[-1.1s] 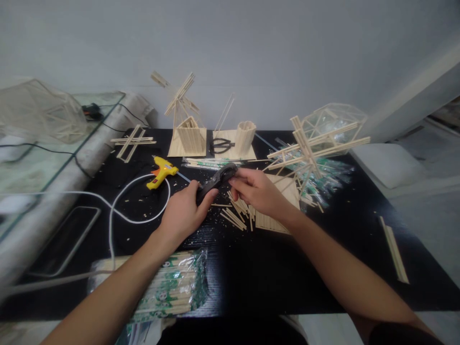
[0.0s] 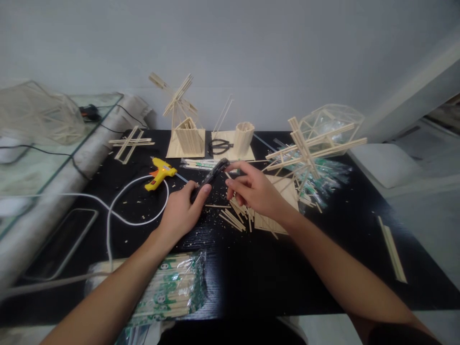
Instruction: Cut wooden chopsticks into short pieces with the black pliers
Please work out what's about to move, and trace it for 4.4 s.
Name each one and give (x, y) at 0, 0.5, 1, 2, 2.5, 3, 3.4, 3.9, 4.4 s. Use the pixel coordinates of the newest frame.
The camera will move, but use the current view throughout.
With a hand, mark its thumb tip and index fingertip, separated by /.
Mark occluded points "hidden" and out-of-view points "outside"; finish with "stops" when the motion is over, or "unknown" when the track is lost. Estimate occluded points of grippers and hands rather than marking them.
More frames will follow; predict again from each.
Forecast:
black pliers: (210, 178) (211, 179) (211, 179) (163, 173) (155, 164) (163, 165) (167, 165) (170, 165) (177, 168)
long wooden chopstick: (248, 201) (248, 201) (238, 197) (197, 179) (196, 189) (201, 198) (202, 200) (202, 202) (214, 183)
short chopstick piece: hidden hidden hidden hidden hidden (235, 203) (218, 222) (214, 226) (220, 206)
left hand: (208, 187)/(202, 197) (210, 187)/(203, 196) (209, 187)/(204, 194) (165, 166)/(187, 176) (190, 174)/(188, 178) (195, 176)/(191, 184) (197, 177)/(191, 188) (196, 177)/(192, 182) (203, 182)/(199, 180)
right hand: (225, 181)/(225, 175) (227, 177)/(230, 176) (230, 173)/(229, 179) (232, 173)/(238, 176) (234, 204)/(235, 198) (236, 195)/(231, 195) (213, 222)/(213, 221) (207, 232)/(208, 226) (213, 209)/(215, 205)

